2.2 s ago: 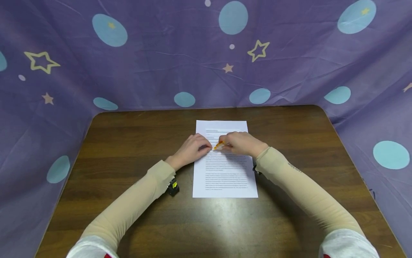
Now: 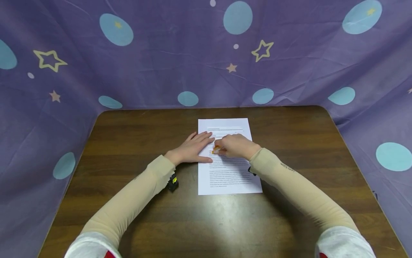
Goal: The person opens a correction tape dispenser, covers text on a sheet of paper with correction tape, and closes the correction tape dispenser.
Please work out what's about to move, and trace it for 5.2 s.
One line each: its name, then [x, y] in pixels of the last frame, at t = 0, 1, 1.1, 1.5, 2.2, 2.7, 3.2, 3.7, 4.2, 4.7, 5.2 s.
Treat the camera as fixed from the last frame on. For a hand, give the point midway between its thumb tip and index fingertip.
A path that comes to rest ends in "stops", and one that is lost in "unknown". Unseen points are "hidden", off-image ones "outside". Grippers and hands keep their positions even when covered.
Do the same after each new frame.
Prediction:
orange correction tape dispenser: [217, 150] [220, 150] [221, 150] [222, 150] [227, 150] [231, 149] [238, 149] [245, 149] [251, 148] [252, 148] [236, 151]
right hand: [215, 152] [220, 152] [220, 152] [223, 152] [227, 151] [232, 151] [240, 150] [244, 151] [251, 150] [252, 150] [235, 154]

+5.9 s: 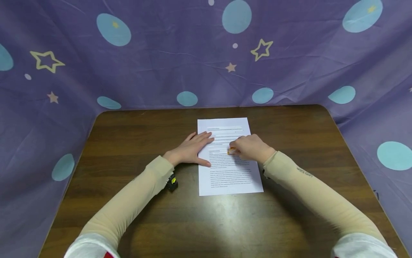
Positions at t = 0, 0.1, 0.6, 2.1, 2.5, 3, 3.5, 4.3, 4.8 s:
orange correction tape dispenser: [232, 151] [232, 151] [240, 150] [254, 151] [248, 149] [236, 150] [236, 150] [251, 150] [253, 149]
right hand: [232, 153] [232, 153] [239, 152] [253, 152] [248, 151] [235, 154] [237, 152] [248, 151] [252, 151]

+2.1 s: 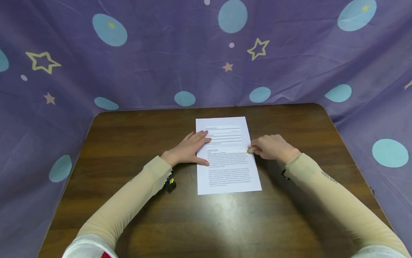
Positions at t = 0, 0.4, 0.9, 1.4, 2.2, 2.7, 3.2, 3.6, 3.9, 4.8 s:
orange correction tape dispenser: [252, 150] [245, 148] [234, 150] [233, 150] [248, 149] [251, 149] [248, 148] [231, 150] [223, 150] [218, 152]
right hand: [251, 151] [246, 150] [232, 153] [235, 151] [246, 150] [250, 150] [246, 150] [230, 152] [223, 152] [219, 152]

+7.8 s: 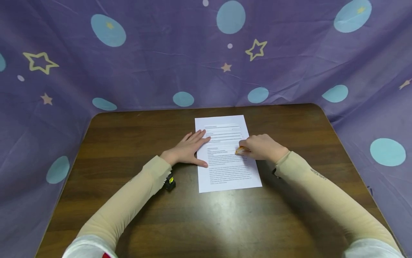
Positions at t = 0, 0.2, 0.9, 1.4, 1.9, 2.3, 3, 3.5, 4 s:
orange correction tape dispenser: [240, 150] [237, 151] [230, 153] [222, 156] [219, 156] [222, 156] [233, 155] [234, 151] [234, 151]
right hand: [240, 153] [237, 153] [230, 156] [222, 158] [220, 158] [222, 158] [234, 156] stops

